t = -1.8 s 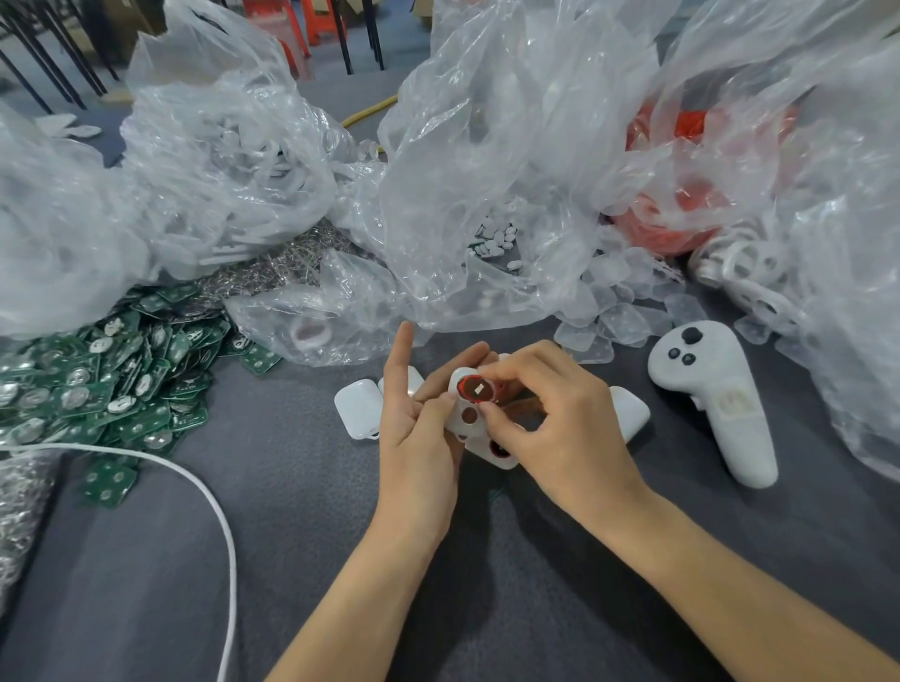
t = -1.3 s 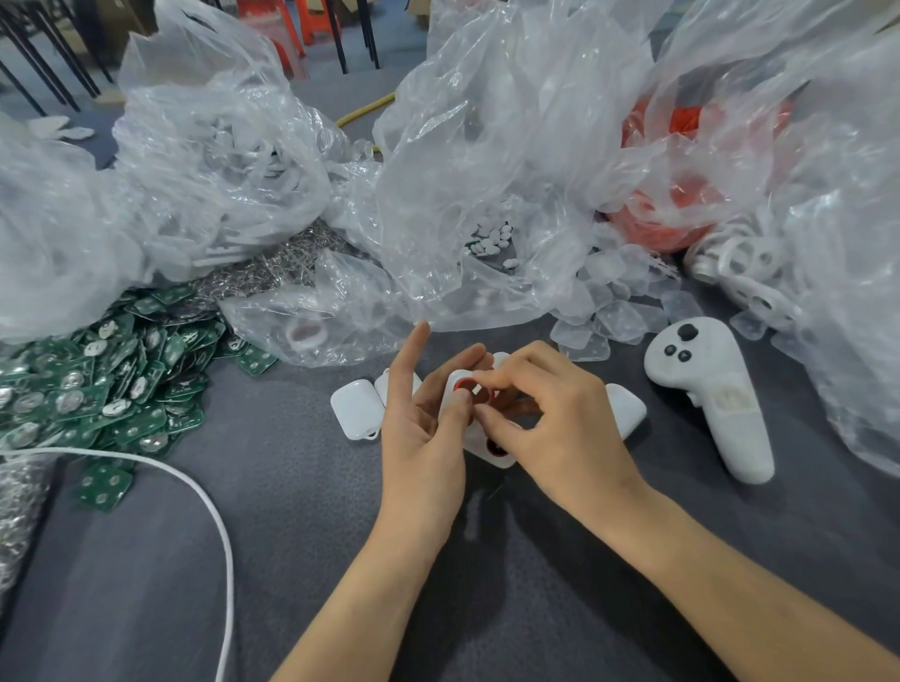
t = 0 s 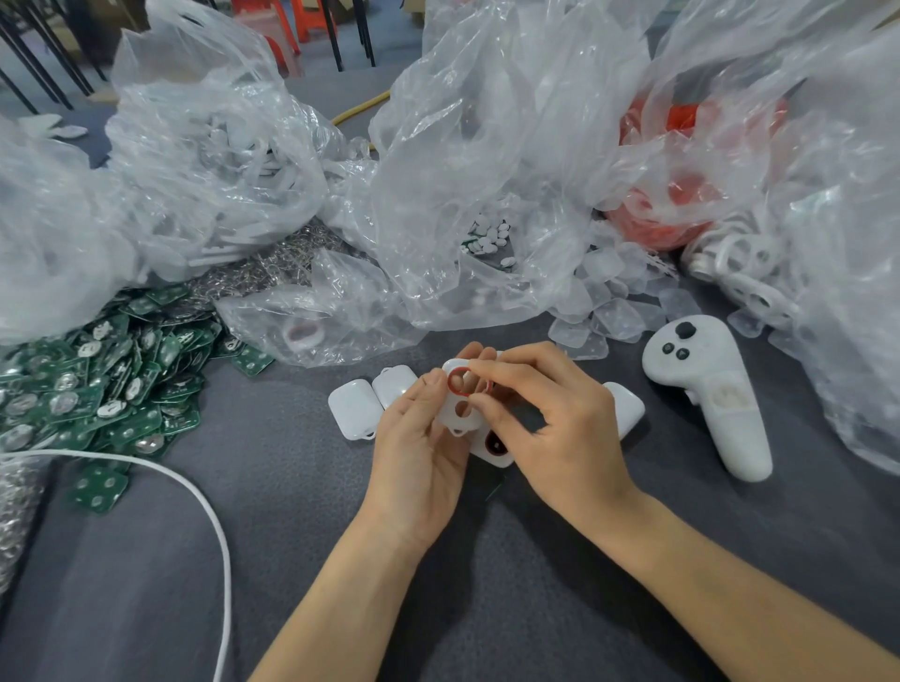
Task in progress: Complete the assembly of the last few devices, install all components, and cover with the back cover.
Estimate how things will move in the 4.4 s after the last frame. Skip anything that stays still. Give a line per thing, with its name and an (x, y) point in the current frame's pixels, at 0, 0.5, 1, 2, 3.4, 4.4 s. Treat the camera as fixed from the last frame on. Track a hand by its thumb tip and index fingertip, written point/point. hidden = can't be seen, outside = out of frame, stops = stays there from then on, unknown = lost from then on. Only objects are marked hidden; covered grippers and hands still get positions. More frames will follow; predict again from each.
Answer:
white plastic device shell: (460, 395) (463, 392) (468, 393) (468, 394) (464, 384) (480, 392)
red oval trim ring: (463, 381) (466, 375) (472, 377) (473, 379) (465, 373) (486, 380)
left hand: (440, 367)/(477, 347) (441, 370)/(463, 355) (449, 372)/(474, 380) (458, 369)/(481, 383) (455, 367)/(483, 354) (515, 397)/(487, 336)
right hand: (480, 392)/(477, 359) (486, 380)/(486, 356) (483, 385)/(481, 357) (477, 387)/(477, 361) (473, 374)/(476, 367) (490, 361)/(494, 388)

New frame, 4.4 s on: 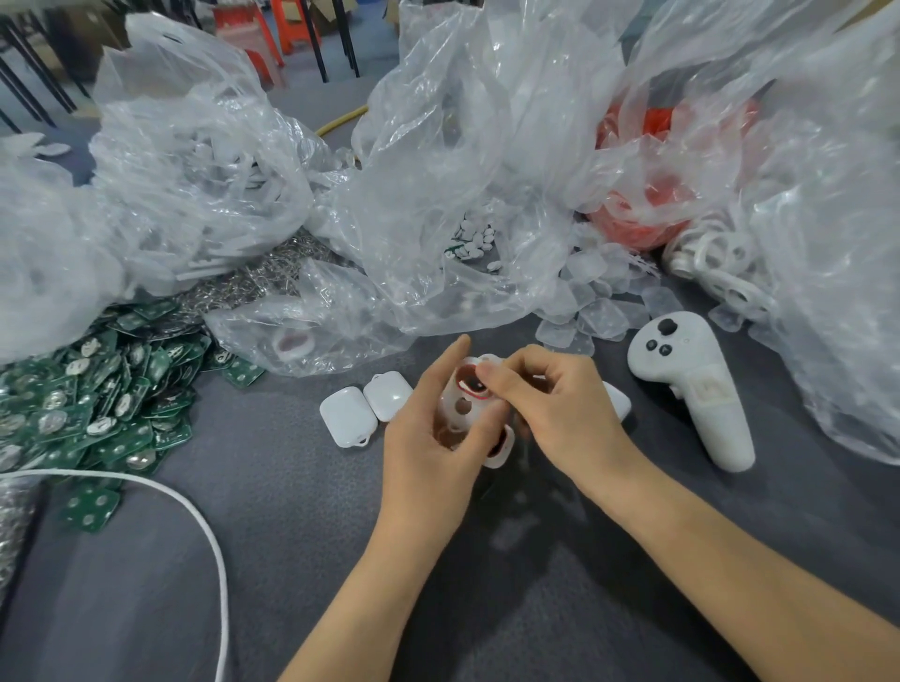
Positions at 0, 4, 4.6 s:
white plastic device shell: (468, 394) (439, 403) (465, 386)
red oval trim ring: (474, 381) (439, 397) (467, 377)
black oval lens insert: hidden outside (510, 354)
left hand: (503, 397)/(474, 339) (477, 385)/(446, 368) (481, 385)/(467, 343)
right hand: (477, 363)/(482, 390) outside (523, 357)/(510, 334)

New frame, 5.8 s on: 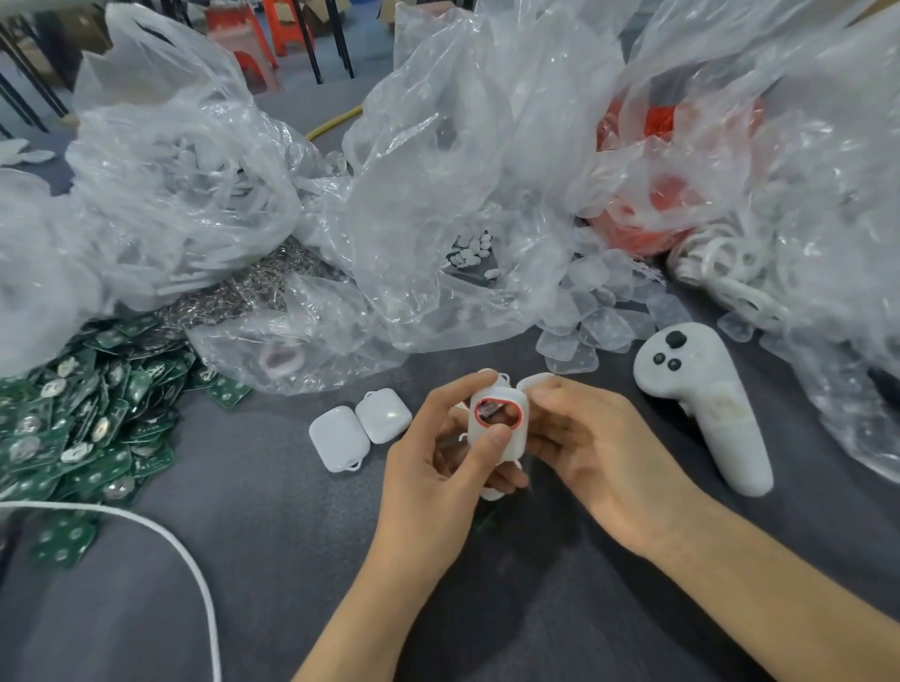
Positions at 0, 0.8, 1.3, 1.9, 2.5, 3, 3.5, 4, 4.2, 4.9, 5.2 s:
white plastic device shell: (496, 423) (439, 398) (456, 415) (493, 432) (495, 429) (507, 430) (498, 408) (495, 421) (496, 427) (502, 436) (507, 441)
red oval trim ring: (496, 412) (437, 390) (450, 402) (495, 426) (502, 421) (512, 419) hidden hidden hidden hidden hidden
black oval lens insert: hidden (494, 427) (496, 409) (507, 408) (502, 421) (512, 419) (514, 412) (509, 421) (512, 425) (519, 435) (523, 440)
left hand: (507, 422)/(502, 378) (440, 395)/(436, 354) (450, 401)/(459, 375) (497, 416)/(505, 373) (506, 430)/(507, 403) (512, 436)/(511, 413) (499, 425)/(497, 425) (488, 420)/(491, 381) (491, 423)/(506, 400) (489, 433)/(506, 395) (493, 433)/(511, 396)
right hand: (530, 389)/(498, 413) (502, 441)/(499, 418) (500, 419)/(494, 391) (516, 405)/(496, 388) (498, 435)/(490, 386) (512, 431)/(508, 394) (505, 424)/(507, 417) (506, 425)/(522, 374) (506, 425)/(514, 379) (512, 433)/(505, 387) (518, 437)/(507, 400)

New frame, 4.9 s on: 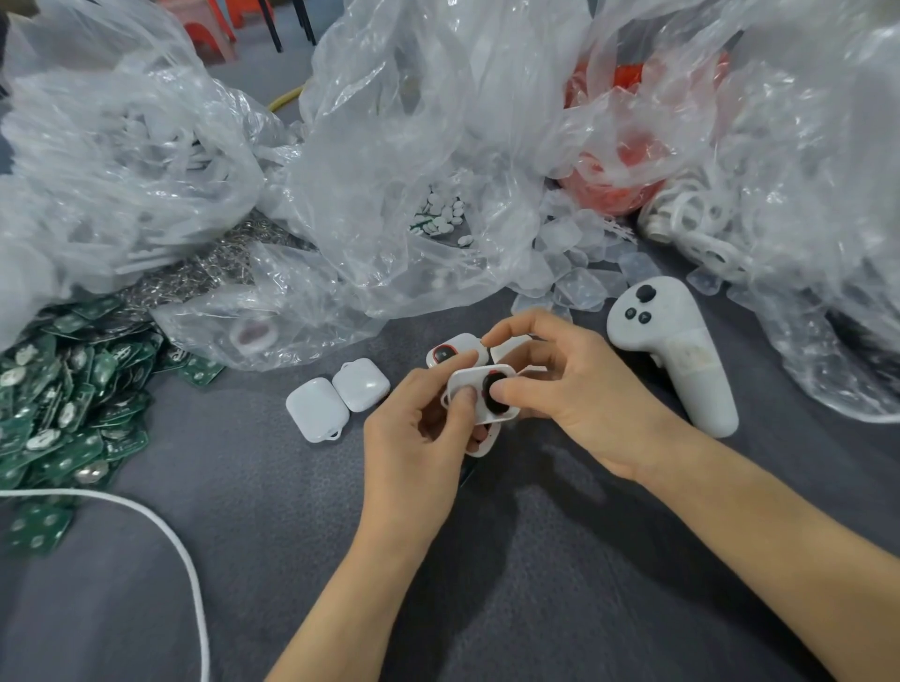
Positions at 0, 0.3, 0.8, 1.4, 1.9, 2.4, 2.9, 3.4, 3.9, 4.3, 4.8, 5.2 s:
white plastic device shell: (480, 394) (484, 399) (480, 395) (464, 395) (409, 377) (370, 359) (378, 348) (435, 359) (441, 368) (457, 376) (464, 381) (456, 385)
black oval lens insert: (496, 392) (500, 397) (494, 392) (478, 382) (409, 365) (360, 352) (363, 345) (411, 369) (426, 372) (442, 376) (448, 381) (442, 384)
small white button: hidden hidden hidden hidden hidden hidden (486, 257) (478, 345) (470, 354) (470, 369) (448, 377) (431, 383)
left hand: (466, 392)/(482, 353) (471, 393)/(487, 355) (462, 388)/(485, 359) (467, 389)/(479, 388) (399, 371)/(388, 362) (367, 356)/(359, 340) (378, 349)/(372, 340) (432, 364)/(426, 375) (454, 370)/(454, 377) (459, 382)/(462, 372) (463, 384)/(465, 383) (454, 386)/(480, 366)
right hand: (489, 390)/(480, 345) (496, 395)/(482, 358) (485, 385)/(481, 356) (481, 395)/(467, 379) (509, 324)/(501, 300) (477, 233)/(460, 240) (490, 262)/(487, 256) (477, 347)/(487, 333) (463, 358)/(479, 342) (467, 365)/(467, 319) (472, 370)/(477, 349) (468, 370)/(468, 356)

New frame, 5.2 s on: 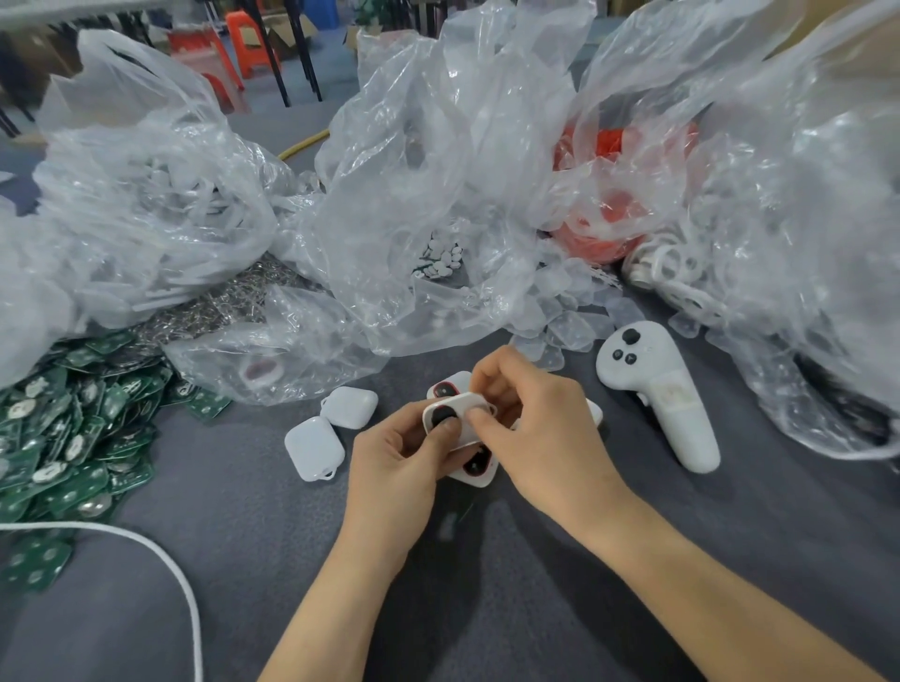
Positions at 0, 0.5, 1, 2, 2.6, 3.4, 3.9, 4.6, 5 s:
white plastic device shell: (457, 420) (400, 424) (370, 472) (371, 475) (371, 475) (365, 481) (367, 477) (365, 471) (354, 474)
black oval lens insert: (444, 419) (386, 424) (352, 472) hidden (349, 485) (348, 481) (350, 476) (350, 480) (342, 483)
small white button: (433, 418) (414, 424) (384, 467) hidden hidden hidden hidden hidden hidden
translucent plastic insert: hidden hidden hidden (381, 416) (360, 455) (364, 474) (365, 475) (363, 472) (351, 476)
left hand: (454, 421)/(480, 402) (398, 427)/(412, 401) (369, 459)/(382, 427) (351, 422)/(360, 423) (293, 447)/(312, 420) (373, 498)/(347, 385) (367, 505)/(359, 460) (176, 434)/(146, 394) (166, 455)/(154, 435)
right hand: (468, 406)/(468, 393) (504, 358)/(500, 335) (522, 329)/(513, 321) (427, 405)/(415, 400) (378, 446)/(371, 439) (373, 456)/(367, 449) (377, 466)/(369, 453) (383, 451)/(382, 453) (368, 478)/(366, 479)

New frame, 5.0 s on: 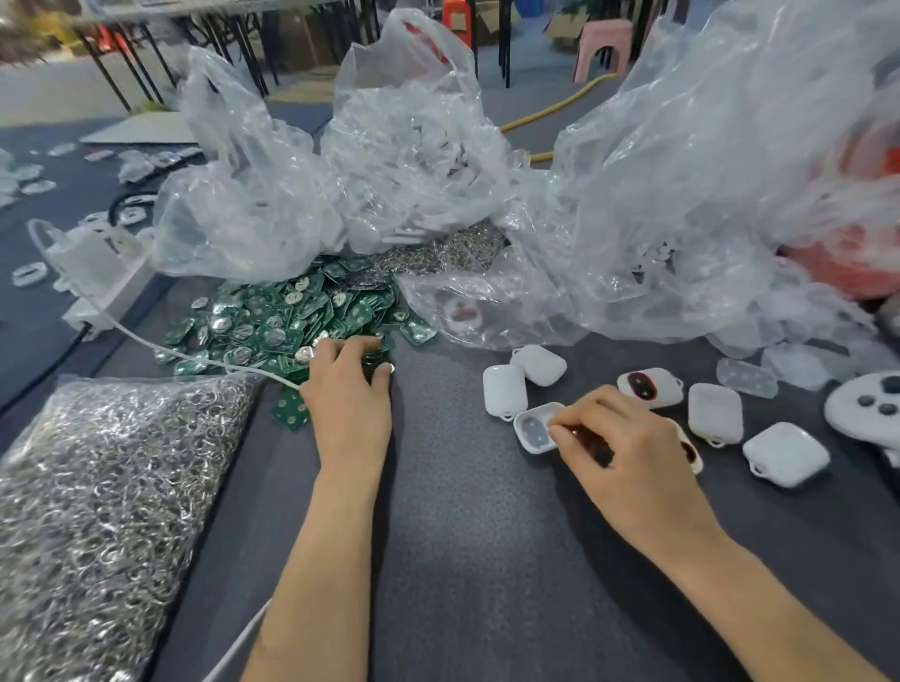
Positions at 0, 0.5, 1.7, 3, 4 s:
white plastic device shell: (541, 427) hidden (551, 435) (544, 435) (563, 445)
translucent plastic insert: (540, 427) hidden (551, 435) (544, 435) (559, 451)
green circuit board with coin battery: (374, 361) (565, 420) (562, 405) (604, 396) (570, 432)
left hand: (384, 362)/(378, 344) (568, 378)/(570, 389) (545, 376)/(557, 368) (578, 466)/(531, 400) (548, 469)/(557, 419)
right hand: (554, 436)/(554, 435) (565, 402)/(567, 372) (580, 399)/(574, 381) (615, 390)/(619, 372) (569, 450)/(576, 414)

